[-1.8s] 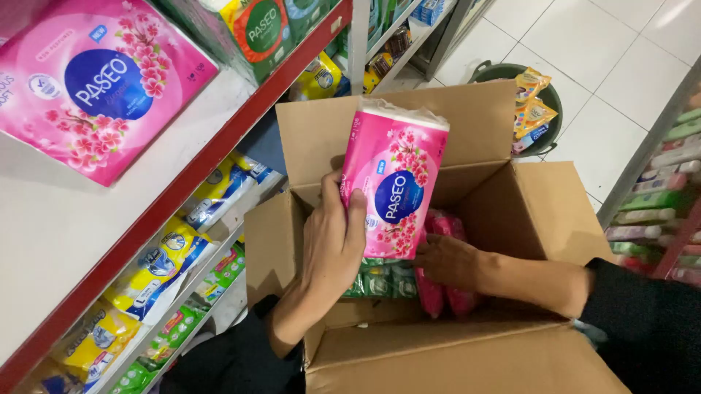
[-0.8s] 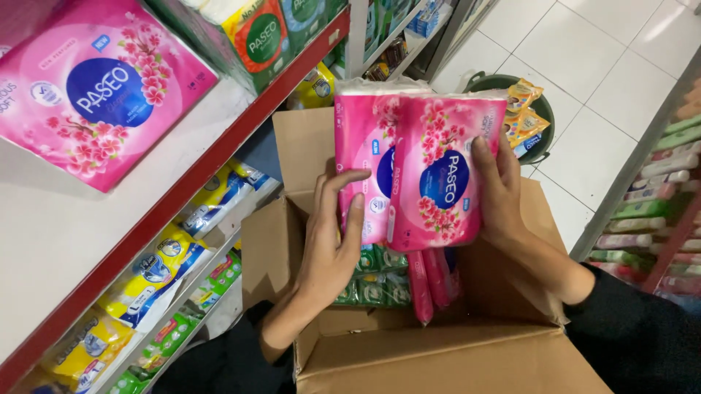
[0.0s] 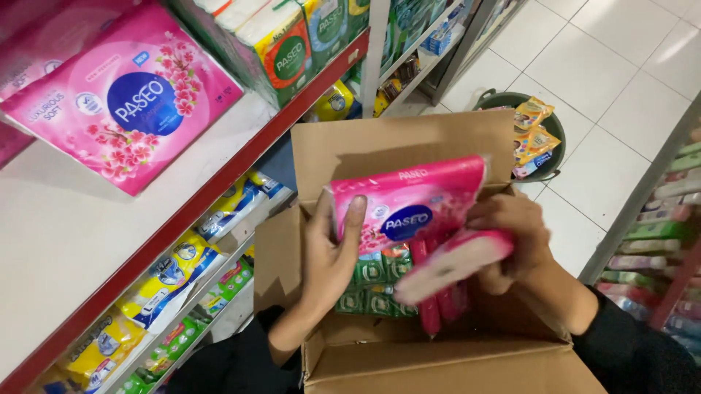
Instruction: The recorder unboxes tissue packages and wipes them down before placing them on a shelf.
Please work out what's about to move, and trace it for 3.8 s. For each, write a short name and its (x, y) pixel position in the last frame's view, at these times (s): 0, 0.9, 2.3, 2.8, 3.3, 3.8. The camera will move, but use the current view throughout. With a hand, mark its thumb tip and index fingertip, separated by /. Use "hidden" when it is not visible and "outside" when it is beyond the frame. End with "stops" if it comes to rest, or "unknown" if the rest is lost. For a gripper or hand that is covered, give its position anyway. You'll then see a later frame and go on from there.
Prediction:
pink Paseo tissue pack: (407, 208) (386, 160) outside outside outside outside
pink Paseo tissue pack: (455, 266) (398, 220) (124, 263) outside outside outside
left hand: (362, 205)/(358, 195) (361, 210)/(344, 181) outside outside outside outside
right hand: (476, 246)/(485, 212) (442, 207)/(493, 124) (169, 230)/(41, 199) outside outside outside

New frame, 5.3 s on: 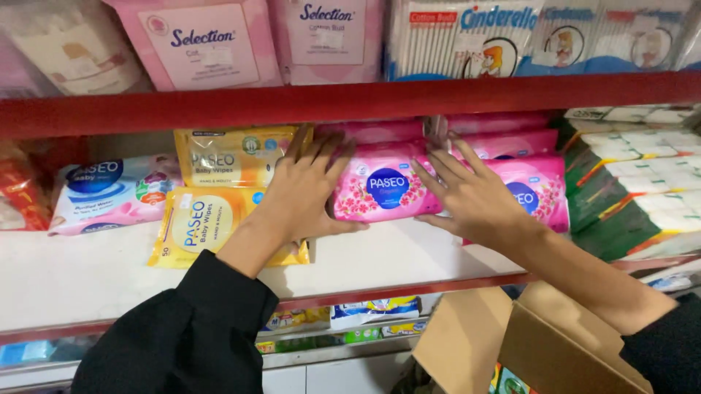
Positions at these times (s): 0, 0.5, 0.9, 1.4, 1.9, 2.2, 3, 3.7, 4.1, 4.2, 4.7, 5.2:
pink Paseo tissue pack: (383, 186) (380, 183) (381, 187) (382, 182) (365, 174) stops
pink Paseo tissue pack: outside outside outside outside outside outside outside outside (584, 387) (571, 363) (616, 351) (666, 334)
left hand: (362, 228)/(349, 144) (356, 225)/(348, 146) (360, 226)/(362, 147) (362, 221)/(362, 149) (416, 263)/(435, 215) outside outside outside (589, 365)/(604, 373) (578, 337)/(576, 348) (577, 306)/(562, 313) (633, 389)/(602, 290)
right hand: (419, 219)/(417, 160) (420, 218)/(418, 165) (418, 218)/(416, 168) (415, 216)/(418, 168) (611, 339)/(599, 292) outside outside outside outside outside outside outside

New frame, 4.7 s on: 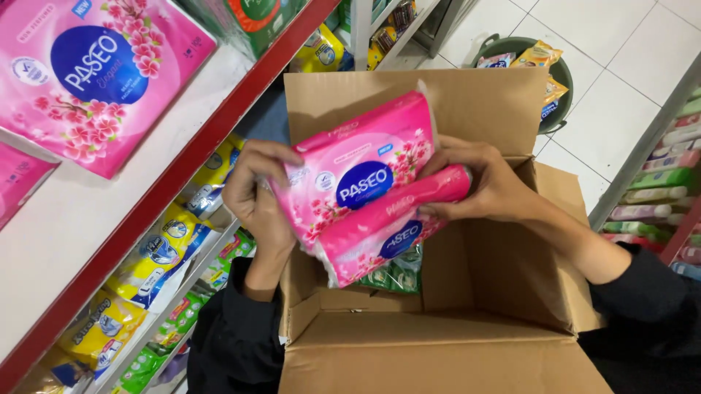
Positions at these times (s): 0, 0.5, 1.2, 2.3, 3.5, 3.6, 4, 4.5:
pink Paseo tissue pack: (353, 170) (386, 113) (404, 117) (381, 105) (399, 105) (404, 103) (463, 253) (35, 372)
pink Paseo tissue pack: (394, 228) (406, 186) (428, 180) (408, 165) (395, 178) (384, 184) outside hidden
left hand: (279, 164)/(278, 180) (379, 196)/(307, 116) (382, 203)/(340, 124) (356, 178)/(332, 138) (357, 177)/(330, 127) (358, 181)/(311, 119) (279, 329)/(242, 260) outside
right hand: (425, 215)/(422, 190) (431, 177)/(437, 150) (448, 163)/(459, 141) (470, 148)/(483, 130) (445, 176)/(457, 127) (444, 168)/(451, 129) (480, 197)/(464, 159) (67, 281)/outside

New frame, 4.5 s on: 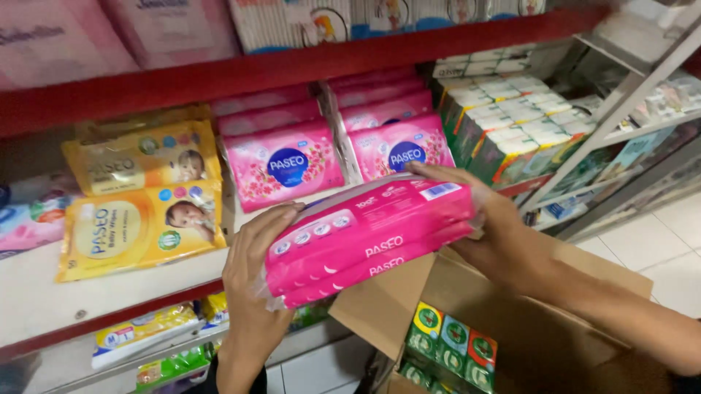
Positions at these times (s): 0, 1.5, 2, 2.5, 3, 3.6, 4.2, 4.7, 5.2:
pink Paseo tissue pack: (378, 268) (290, 175) (288, 171) stops
pink Paseo tissue pack: (370, 224) (303, 225) (307, 221) (307, 222) (307, 218) stops
pink Paseo tissue pack: (402, 151) (402, 151) (400, 169) (408, 190) (413, 186) stops
pink Paseo tissue pack: (387, 112) (387, 112) (387, 112) (383, 128) (382, 139) (372, 134) stops
pink Paseo tissue pack: (380, 92) (380, 92) (380, 92) (380, 92) (380, 92) (366, 114) (364, 121) (358, 123) (360, 125)
left hand: (325, 269)/(290, 214) (275, 224)/(245, 199) (305, 238)/(245, 193) (306, 237)/(235, 180) (307, 236)/(236, 180) (305, 237)/(234, 183) (304, 234)/(233, 178) stops
right hand: (424, 235)/(420, 172) (352, 224)/(353, 167) (393, 162)/(394, 124) (395, 167)/(394, 141) (396, 145)/(384, 125) (378, 121)/(375, 99) (372, 126)/(366, 115) (362, 113)/(364, 94) (358, 106)/(355, 91)

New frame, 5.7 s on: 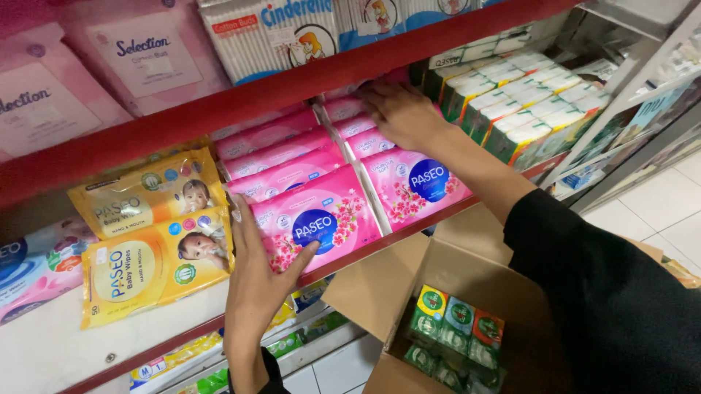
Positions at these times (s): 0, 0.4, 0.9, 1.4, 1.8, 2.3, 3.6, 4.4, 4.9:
pink Paseo tissue pack: (359, 124) (378, 110) stops
open cardboard box: (487, 306) (487, 306) (487, 306) (578, 339) (579, 319) (567, 305) (546, 340) stops
green Paseo pocket tissue multipack: (457, 323) (457, 323) (457, 323) (457, 323) (457, 323) (457, 323) (535, 353) outside outside
left hand: (318, 247)/(231, 197) (292, 229)/(218, 201) outside/(400, 339) outside/(493, 366) outside outside/(533, 390) (552, 373)/(463, 290) outside/(556, 371) outside/(553, 369)
right hand: (371, 109)/(364, 92) (405, 193)/(403, 142) (654, 365)/(660, 293) outside/(654, 379) (662, 358)/(665, 347) (570, 368)/(531, 327) (615, 357)/(559, 310) (431, 216)/(426, 196) (430, 211)/(424, 205)

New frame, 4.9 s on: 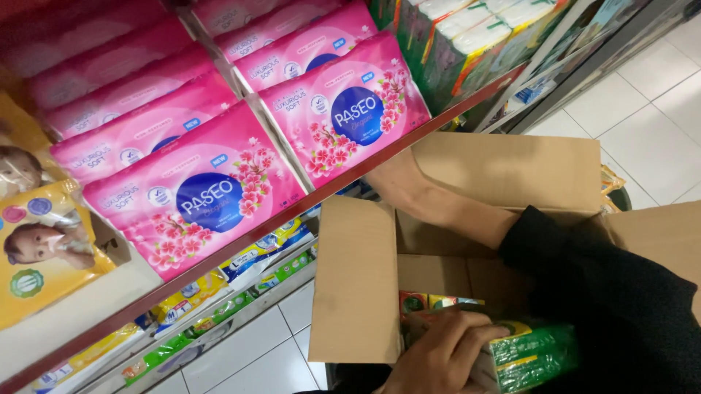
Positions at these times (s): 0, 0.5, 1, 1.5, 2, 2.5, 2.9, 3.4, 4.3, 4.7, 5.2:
green Paseo pocket tissue multipack: (515, 352) (514, 353) (528, 355) (462, 310) (515, 220) (461, 250) (459, 257) (432, 248) (409, 223) (408, 232) (433, 227)
blue-gray cloth: hidden hidden (355, 197) (427, 214) (623, 229) (591, 223) (585, 178) (482, 249) (472, 326) (499, 236) (478, 304)
left hand: (485, 373)/(498, 331) (496, 378)/(498, 332) outside/(483, 332) (462, 343)/(432, 298) (548, 191)/(503, 137) (423, 193)/(484, 200) (437, 199)/(480, 179) (404, 204)/(461, 195) (362, 199)/(388, 174) (367, 204)/(409, 178) (433, 271)/(444, 227)
right hand: (375, 157)/(368, 150) (373, 189)/(337, 181) (385, 211)/(374, 204) (444, 217)/(422, 174) (597, 236)/(592, 191) (628, 218)/(600, 202) (573, 205)/(601, 178) (481, 266)/(471, 222) (475, 352)/(442, 305) (488, 273)/(510, 202) (455, 323)/(465, 263)

